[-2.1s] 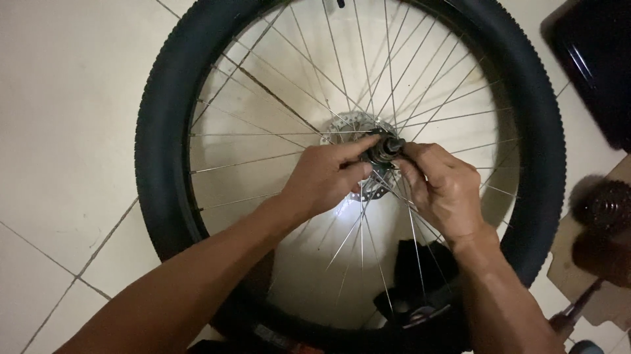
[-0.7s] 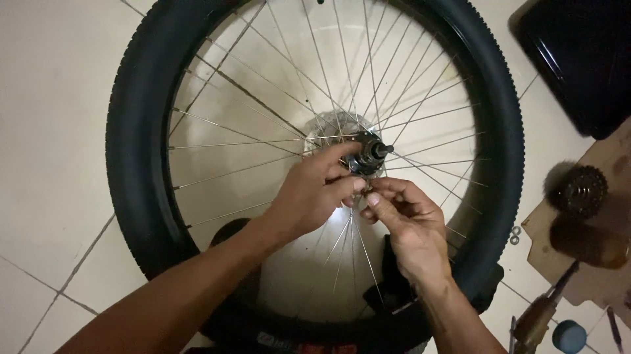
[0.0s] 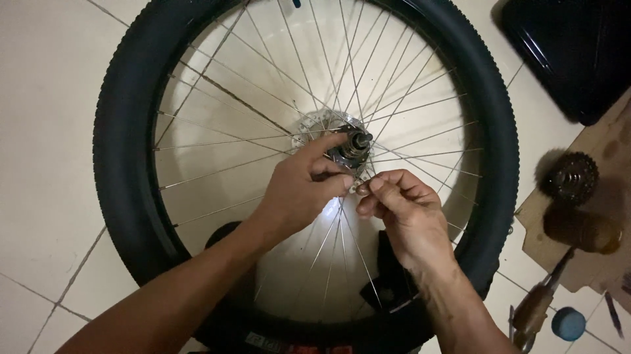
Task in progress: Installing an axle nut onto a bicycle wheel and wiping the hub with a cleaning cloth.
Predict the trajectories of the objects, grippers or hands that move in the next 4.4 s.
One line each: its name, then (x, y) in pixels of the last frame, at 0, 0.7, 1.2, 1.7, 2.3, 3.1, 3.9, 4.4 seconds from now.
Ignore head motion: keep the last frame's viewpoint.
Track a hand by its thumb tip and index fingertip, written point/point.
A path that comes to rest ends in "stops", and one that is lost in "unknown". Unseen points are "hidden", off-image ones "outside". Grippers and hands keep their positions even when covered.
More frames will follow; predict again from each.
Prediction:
left hand: (350, 180)/(347, 138) (347, 172)/(339, 142) (349, 173)/(338, 145) (351, 175)/(342, 149) (349, 183)/(349, 153) (351, 191)/(344, 152) (351, 180)/(344, 152) (353, 182)/(334, 160)
right hand: (374, 179)/(370, 182) (366, 181)/(371, 174) (363, 185)/(366, 169) (363, 186)/(375, 169) (364, 182)/(366, 174) (371, 182)/(371, 177) (368, 187)/(371, 183) (360, 193)/(355, 193)

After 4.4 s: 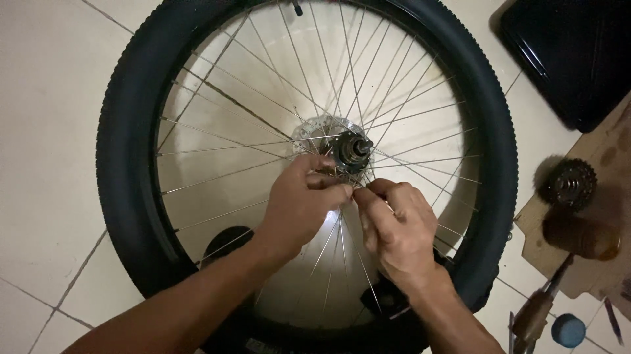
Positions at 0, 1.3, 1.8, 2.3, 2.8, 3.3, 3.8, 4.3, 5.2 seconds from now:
small metal axle nut: (355, 187) (366, 171) (367, 171) (368, 167) (368, 167) (368, 169) (359, 183) (363, 189) (364, 167)
left hand: (353, 188)/(334, 166) (357, 168)/(346, 151) (356, 172)/(344, 155) (358, 170)/(354, 157) (359, 172)/(355, 153) (357, 170)/(359, 160) (354, 173)/(352, 170) (362, 187)/(350, 184) (354, 164)/(352, 156)
right hand: (360, 198)/(355, 199) (371, 174)/(381, 163) (373, 174)/(381, 161) (371, 179)/(383, 159) (371, 179)/(383, 158) (371, 186)/(378, 160) (365, 192)/(360, 190) (367, 201)/(362, 202) (367, 179)/(377, 164)

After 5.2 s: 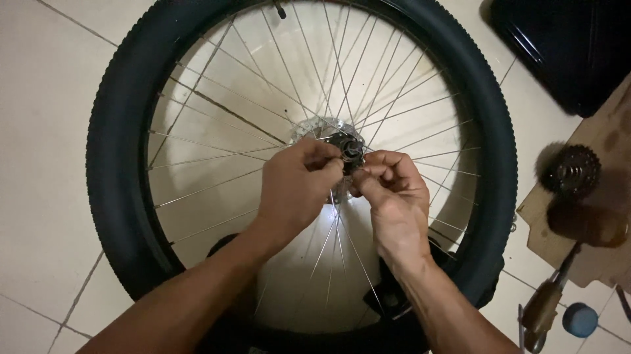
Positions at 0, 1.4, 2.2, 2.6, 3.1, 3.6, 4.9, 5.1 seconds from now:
small metal axle nut: (351, 164) (355, 152) (355, 151) (356, 152) (359, 167) (358, 169) (359, 158) (354, 155)
left hand: (340, 162)/(338, 153) (341, 152)/(343, 143) (342, 155)/(345, 142) (341, 155)/(346, 142) (348, 167)/(352, 158) (347, 165)/(351, 156) (351, 167)/(350, 151) (337, 156)/(345, 142)
right hand: (355, 175)/(364, 160) (359, 169)/(363, 146) (362, 169)/(363, 145) (360, 169)/(362, 147) (363, 188)/(367, 161) (363, 186)/(369, 167) (365, 175)/(368, 169) (360, 171)/(363, 158)

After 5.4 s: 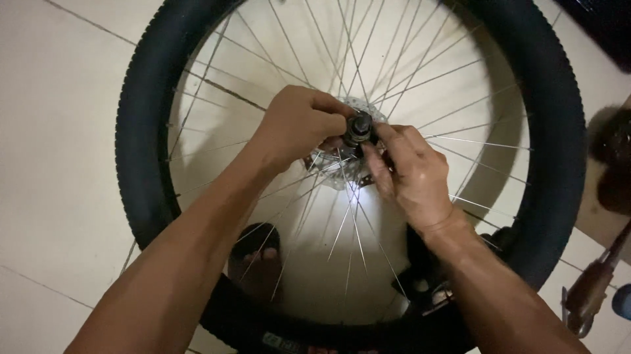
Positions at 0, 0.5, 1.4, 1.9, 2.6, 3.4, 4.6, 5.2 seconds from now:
bicycle wheel with black tire: (350, 141) (352, 142) (354, 141) (361, 139) (356, 140) (353, 142) (325, 141) (320, 138)
small metal axle nut: (359, 127) (356, 127) (356, 127) (351, 131) (358, 128) (363, 128) (383, 145) (381, 138)
left hand: (340, 130)/(349, 115) (336, 128)/(349, 111) (340, 141)/(356, 115) (347, 152)/(349, 118) (350, 144)/(350, 119) (350, 142)/(356, 120) (364, 162)/(361, 128) (364, 156)/(357, 113)
right hand: (370, 145)/(374, 131) (365, 145)/(371, 133) (359, 144)/(369, 127) (357, 144)/(359, 131) (364, 141)/(366, 127) (373, 139)/(373, 129) (396, 160)/(370, 133) (384, 158)/(359, 132)

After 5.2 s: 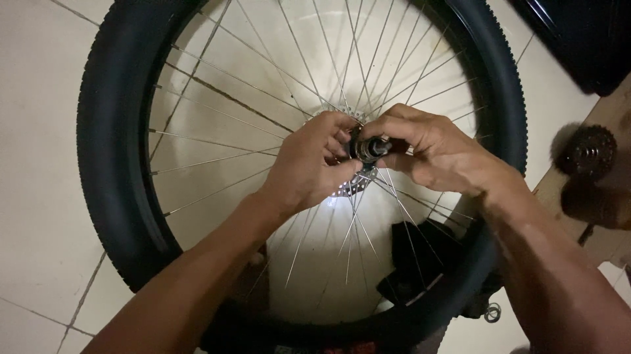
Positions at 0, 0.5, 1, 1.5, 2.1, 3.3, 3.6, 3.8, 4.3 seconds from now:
bicycle wheel with black tire: (311, 146) (313, 144) (337, 157) stops
left hand: (357, 164)/(350, 123) (360, 167)/(350, 115) (341, 167)/(318, 120) (394, 315)/(401, 273) outside outside outside outside (436, 337)/(416, 293)
right hand: (375, 167)/(352, 141) (374, 163)/(353, 132) (594, 272)/(618, 251) outside/(482, 353) outside outside outside outside outside

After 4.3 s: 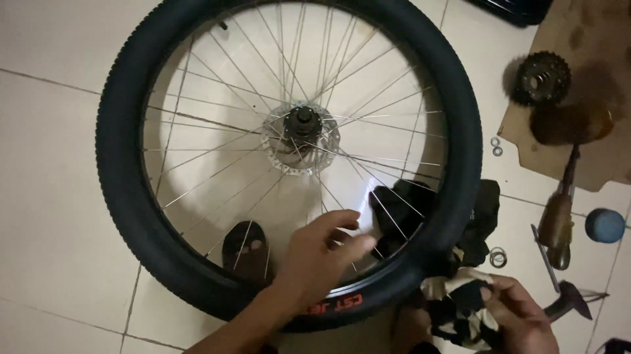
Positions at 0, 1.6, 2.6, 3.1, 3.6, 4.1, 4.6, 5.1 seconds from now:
bicycle wheel with black tire: (293, 142) (293, 142) (298, 141) (293, 145) (285, 147) stops
dirty black and cream striped cloth: (459, 307) hidden (423, 123) (318, 116) (311, 116) (359, 130) (344, 138) (339, 139)
left hand: (369, 240)/(362, 220) (346, 228)/(345, 214) (110, 205)/(82, 220) (124, 203)/(129, 207) (120, 206)/(122, 211) (118, 209)/(122, 210) (121, 210)/(126, 207) (123, 207)/(127, 208)

